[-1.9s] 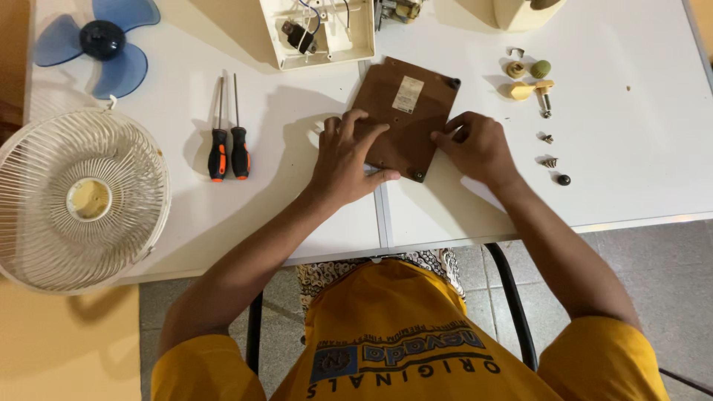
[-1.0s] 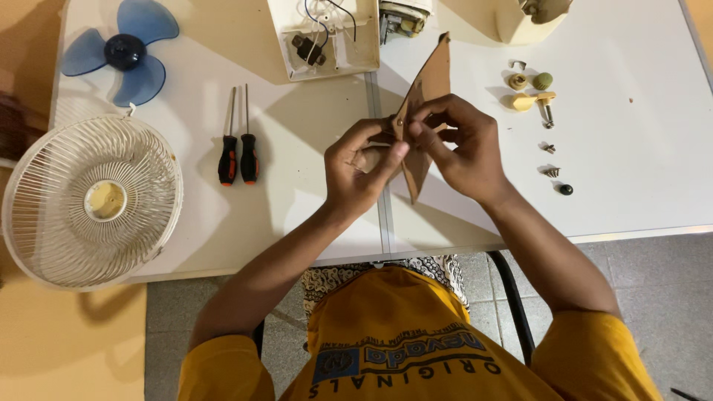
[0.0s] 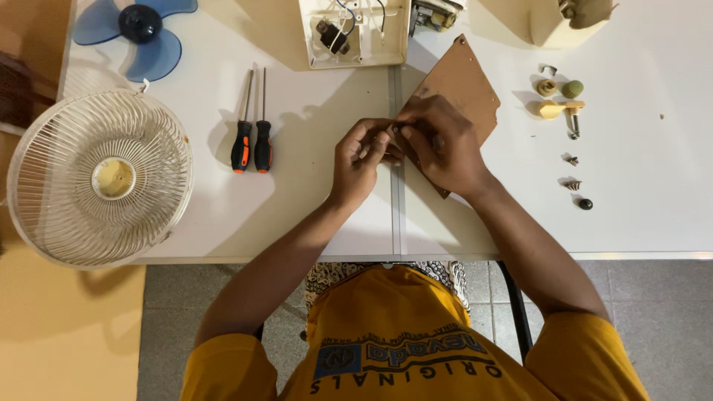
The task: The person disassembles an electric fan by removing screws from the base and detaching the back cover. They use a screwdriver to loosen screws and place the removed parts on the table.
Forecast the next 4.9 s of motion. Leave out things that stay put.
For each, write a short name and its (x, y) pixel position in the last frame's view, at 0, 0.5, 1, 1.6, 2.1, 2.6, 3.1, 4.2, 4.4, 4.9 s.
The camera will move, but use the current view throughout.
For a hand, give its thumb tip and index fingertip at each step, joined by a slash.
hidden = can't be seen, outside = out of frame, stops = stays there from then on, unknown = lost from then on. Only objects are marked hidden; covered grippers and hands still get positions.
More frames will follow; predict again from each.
brown base cover plate: (451, 109) (451, 110) (454, 109) (452, 113) (444, 115) (424, 112) stops
black rubber foot: (391, 129) hidden hidden hidden (376, 124) (389, 124) (405, 123) (425, 129) stops
left hand: (385, 134)/(394, 126) (386, 137)/(396, 130) (386, 136)/(395, 128) (384, 134)/(396, 130) (369, 126)/(382, 122) (386, 137)/(382, 129) (403, 135)/(400, 116) (419, 142)/(416, 130) stops
right hand: (406, 129)/(405, 118) (406, 134)/(402, 123) (402, 141)/(405, 122) (419, 124)/(415, 120) (422, 122)/(422, 117) (413, 135)/(411, 125) (426, 125)/(423, 112) (436, 135)/(439, 124) (435, 137)/(435, 125) (429, 133)/(433, 127)

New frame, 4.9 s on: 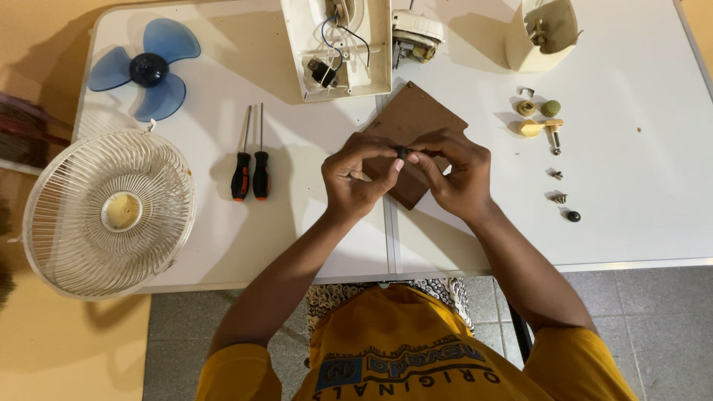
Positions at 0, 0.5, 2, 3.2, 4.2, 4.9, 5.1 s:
black rubber foot: (402, 153) (405, 155) (397, 156) (398, 161) (411, 162) (612, 222) (600, 232)
left hand: (399, 164)/(394, 153) (400, 166)/(396, 155) (392, 165)/(389, 156) (394, 169)/(392, 160) (406, 167)/(407, 161) (571, 222)/(582, 203) (574, 229)/(586, 206)
right hand: (410, 154)/(413, 148) (415, 146)/(417, 162) (409, 162)/(413, 150) (408, 171)/(415, 157) (417, 169)/(417, 152) (609, 229)/(615, 217) (597, 242)/(602, 231)

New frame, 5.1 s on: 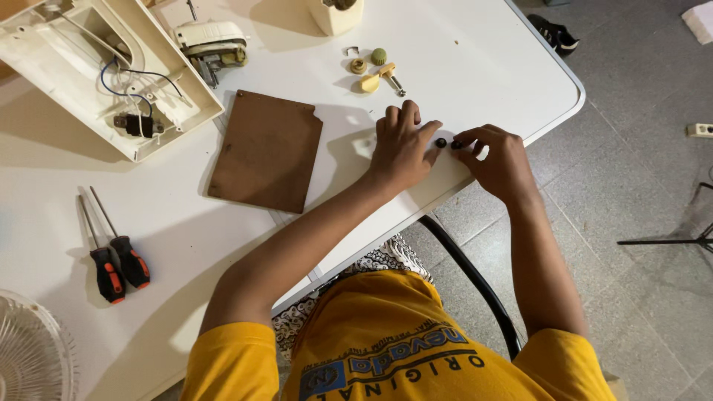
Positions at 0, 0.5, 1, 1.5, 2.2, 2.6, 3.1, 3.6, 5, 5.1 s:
brown base cover plate: (265, 150) (265, 150) (265, 150) (265, 150) (265, 150) (265, 142) (258, 153) (231, 155) (222, 204) (222, 204)
black rubber foot: (457, 144) (451, 142) (448, 141) (446, 144) hidden hidden hidden hidden (435, 150) (435, 150)
black rubber foot: (441, 143) (441, 147) (439, 145) (437, 149) hidden hidden hidden hidden (426, 155) (426, 155)
left hand: (436, 152)/(435, 127) (433, 154)/(431, 145) (434, 154)/(431, 145) (434, 158)/(428, 148) (376, 143)/(368, 128) (231, 157)/(205, 143) (217, 178)/(191, 168) (164, 198)/(147, 200) (131, 282)/(95, 276) (122, 284)/(93, 279)
right hand: (458, 153)/(458, 142) (457, 150)/(455, 133) (459, 152)/(453, 132) (455, 151)/(451, 140) (406, 131)/(404, 119) (300, 128)/(297, 117) (285, 118)/(273, 94) (287, 142)/(278, 140) (152, 251)/(129, 255) (134, 266)/(91, 276)

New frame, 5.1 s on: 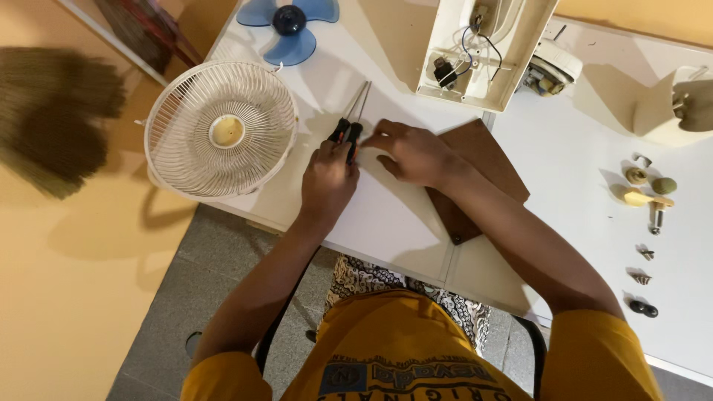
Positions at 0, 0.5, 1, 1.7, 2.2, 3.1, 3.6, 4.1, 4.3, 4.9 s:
brown base cover plate: (475, 180) (475, 180) (476, 169) stops
black and orange screwdriver: (352, 137) (377, 137) (537, 169) (525, 208) (524, 214) (517, 217) (524, 210) stops
left hand: (354, 164)/(347, 146) (368, 139)/(368, 136) (462, 231)/(473, 217) (482, 236)/(487, 226) (482, 238)/(486, 228) (482, 240)/(484, 229) (483, 238)/(482, 229) (483, 237)/(487, 228) stops
right hand: (381, 163)/(361, 146) (376, 153)/(371, 125) (547, 166)/(562, 140) (542, 208)/(559, 181) (533, 211)/(565, 187) (545, 206)/(560, 192) (571, 202)/(570, 190) (547, 215)/(564, 189) (557, 215)/(564, 189) (540, 207)/(558, 187)

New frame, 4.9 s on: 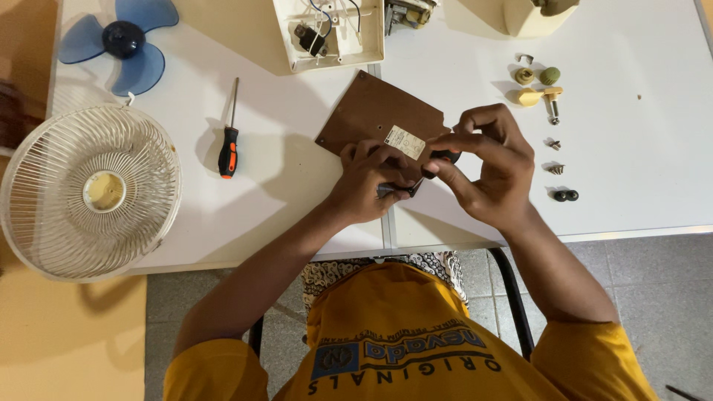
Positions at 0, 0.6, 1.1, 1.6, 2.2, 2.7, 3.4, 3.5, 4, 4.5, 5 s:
black and orange screwdriver: (436, 163) (434, 156) (429, 160) (433, 155) (345, 145) (238, 156) (248, 150) (246, 149) (243, 134) (244, 148) (244, 148)
left hand: (407, 200)/(407, 188) (406, 199)/(403, 188) (407, 197)/(404, 188) (407, 196)/(407, 181) (316, 155)/(335, 160) (236, 172)/(221, 154) (243, 164)/(224, 149) (244, 164)/(222, 148) (261, 159)/(235, 141) (344, 146)/(313, 120) (355, 135)/(327, 97)
right hand: (428, 164)/(434, 138) (451, 158)/(448, 140) (430, 174)/(432, 141) (449, 157)/(436, 137) (352, 205)/(321, 202) (276, 147)/(240, 135) (272, 147)/(239, 130) (271, 148)/(238, 128) (286, 145)/(261, 125) (417, 108)/(412, 97) (420, 100)/(407, 68)

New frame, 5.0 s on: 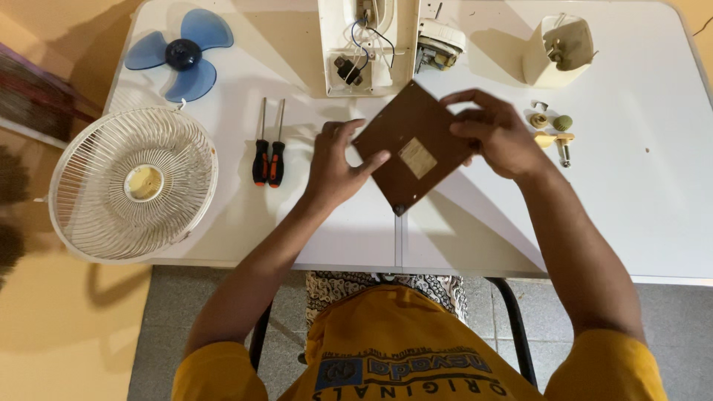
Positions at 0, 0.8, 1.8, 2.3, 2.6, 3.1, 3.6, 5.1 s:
brown base cover plate: (410, 147) (408, 161) (410, 137) (403, 134) (401, 137) (402, 134) (399, 140) (399, 140)
left hand: (386, 159)/(365, 121) (397, 174)/(362, 141) (439, 181)/(441, 163) (445, 174)/(449, 167) (449, 174)/(440, 168) (449, 186)/(440, 165) (445, 183)/(441, 168) (446, 182)/(434, 176)
right hand: (452, 133)/(443, 103) (449, 183)/(433, 167) (465, 174)/(460, 163) (453, 182)/(451, 171) (450, 183)/(448, 173) (453, 180)/(451, 170) (452, 180)/(448, 172) (441, 197)/(450, 186)

